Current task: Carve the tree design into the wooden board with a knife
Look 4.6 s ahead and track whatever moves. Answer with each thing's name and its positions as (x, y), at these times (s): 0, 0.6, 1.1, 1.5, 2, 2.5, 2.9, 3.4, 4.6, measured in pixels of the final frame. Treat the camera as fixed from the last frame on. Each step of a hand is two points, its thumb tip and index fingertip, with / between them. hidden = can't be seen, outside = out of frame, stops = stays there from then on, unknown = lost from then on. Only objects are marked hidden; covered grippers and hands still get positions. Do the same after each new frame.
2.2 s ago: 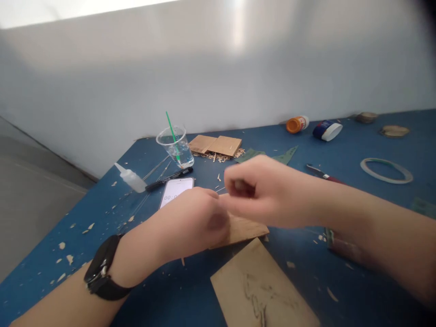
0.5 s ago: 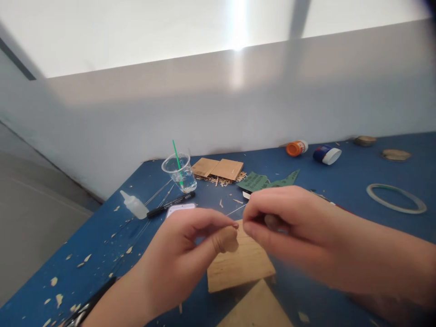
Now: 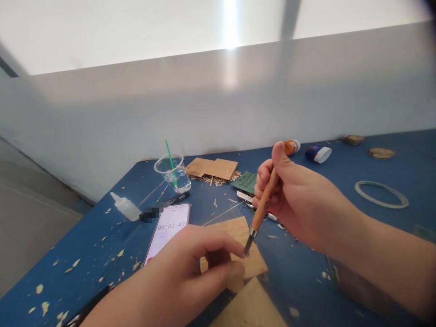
wooden-handled carving gouge: (262, 207) (262, 218) (265, 218) (268, 219) (265, 217) (253, 227) (251, 182) (233, 216) (226, 218)
thin metal wire: hidden hidden hidden hidden hidden (282, 295) (280, 274) (269, 277) (224, 229)
left hand: (230, 262)/(248, 270) (239, 269)/(261, 284) (240, 272)/(266, 286) (236, 273)/(258, 277) (238, 268)/(261, 280) (247, 271)/(255, 301) (232, 254)/(252, 255) (221, 253)/(246, 259) (228, 232)/(218, 247)
right hand: (276, 144)/(266, 178) (272, 148)/(262, 183) (275, 150)/(264, 184) (276, 149)/(273, 186) (268, 153)/(267, 187) (239, 179)/(258, 216) (263, 150)/(266, 175) (237, 213)/(248, 215) (236, 230)/(227, 242)

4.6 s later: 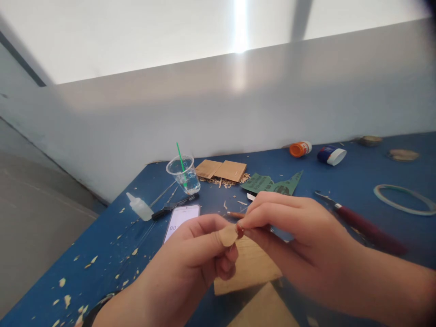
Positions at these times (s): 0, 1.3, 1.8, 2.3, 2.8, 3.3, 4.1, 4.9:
left hand: (245, 233)/(235, 248) (239, 234)/(239, 241) (249, 240)/(247, 231) (233, 237)/(245, 233) (241, 280)/(251, 273) outside (243, 326)/outside (238, 303)/(238, 320)
right hand: (252, 232)/(244, 244) (262, 224)/(265, 236) (250, 227)/(265, 243) (241, 221)/(251, 237) (260, 266)/(276, 279) outside outside outside

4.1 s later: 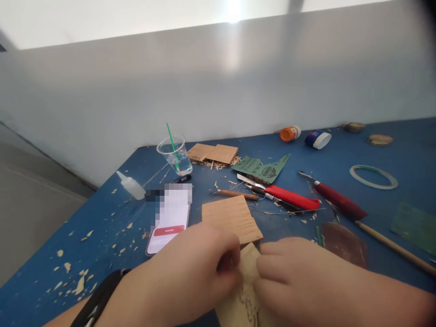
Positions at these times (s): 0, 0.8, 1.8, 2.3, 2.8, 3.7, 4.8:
small translucent glue bottle: (134, 188) (134, 188) (134, 188) (134, 188) (141, 184) (159, 173) (241, 255)
white nozzle cap: (123, 178) (123, 178) (123, 178) (123, 178) (129, 170) (146, 149) (252, 237)
left hand: (226, 274)/(232, 280) (222, 256)/(220, 267) unknown
right hand: (257, 288)/(260, 296) (252, 291)/(258, 295) (259, 300)/(263, 293) (263, 300)/(270, 295) (270, 293)/(280, 297) (259, 242)/(260, 247) (264, 239)/(262, 246)

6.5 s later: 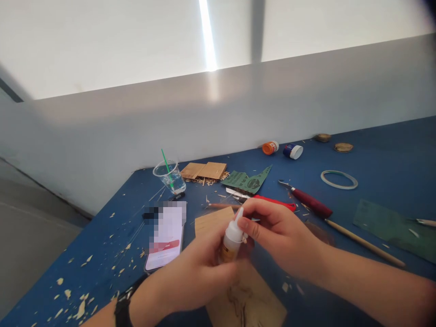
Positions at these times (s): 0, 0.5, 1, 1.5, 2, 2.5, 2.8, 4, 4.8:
small translucent glue bottle: (230, 248) (229, 244) (224, 245) (229, 242) (232, 257) (219, 236) (206, 242) hidden (217, 221)
white nozzle cap: (236, 227) (231, 227) (227, 231) (228, 217) (234, 220) (218, 212) (204, 231) (206, 222) (212, 210)
left hand: (245, 260)/(250, 243) (243, 246)/(252, 230) (235, 241)/(243, 219) (250, 256)/(244, 248) (239, 244)/(249, 275) (247, 243)/(245, 237) (238, 237)/(240, 233) (238, 244)/(233, 242) (215, 230)/(220, 227)
right hand: (236, 222)/(238, 228) (229, 244)/(229, 228) (232, 244)/(228, 236) (246, 227)/(233, 218) (246, 221)/(235, 226) (204, 208)/(231, 227) (193, 217)/(219, 231) (195, 237)/(219, 231) (216, 207)/(225, 214)

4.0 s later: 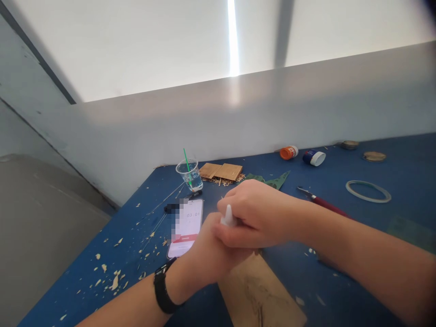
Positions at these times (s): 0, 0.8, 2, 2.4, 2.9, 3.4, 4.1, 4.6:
white nozzle cap: (229, 217) (233, 207) (234, 211) (234, 211) (234, 213) (235, 205) (235, 195) (245, 194)
left hand: (259, 242)/(254, 239) (233, 227)/(238, 225) (235, 229)/(236, 225) (236, 228)/(235, 225) (237, 228)/(235, 225) (235, 228)/(237, 222) (233, 230)/(240, 223) (234, 232)/(236, 228)
right hand: (219, 229)/(244, 226) (237, 205)/(245, 212) (247, 207)/(244, 216) (246, 208)/(238, 215) (252, 210)/(242, 219) unknown

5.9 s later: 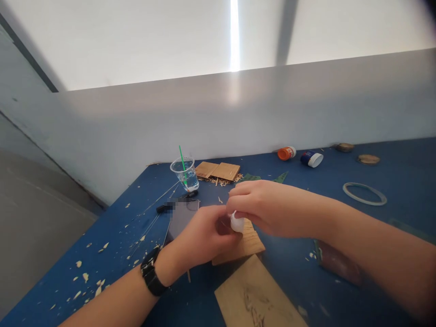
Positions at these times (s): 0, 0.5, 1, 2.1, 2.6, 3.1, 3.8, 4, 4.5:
small translucent glue bottle: (237, 225) (236, 225) (236, 227) (235, 225) (225, 229) (219, 229) (217, 237) (214, 242) (217, 246)
white nozzle cap: (236, 218) (235, 215) (236, 216) (236, 214) (229, 215) (225, 217) (215, 223) (214, 232) (219, 235)
left hand: (234, 235)/(242, 228) (236, 234)/(237, 230) (239, 233)/(237, 228) (237, 231)/(238, 227) (240, 242)/(239, 235) (240, 236)/(236, 236) (247, 247)/(243, 238) (248, 242)/(245, 235) (248, 241)/(246, 238)
right hand: (247, 212)/(241, 224) (237, 226)/(238, 219) (242, 227)/(242, 220) (238, 222)/(244, 223) (228, 223)/(234, 220) (222, 227)/(226, 223) (224, 246)/(228, 224) (217, 251)/(226, 230) (220, 249)/(225, 238)

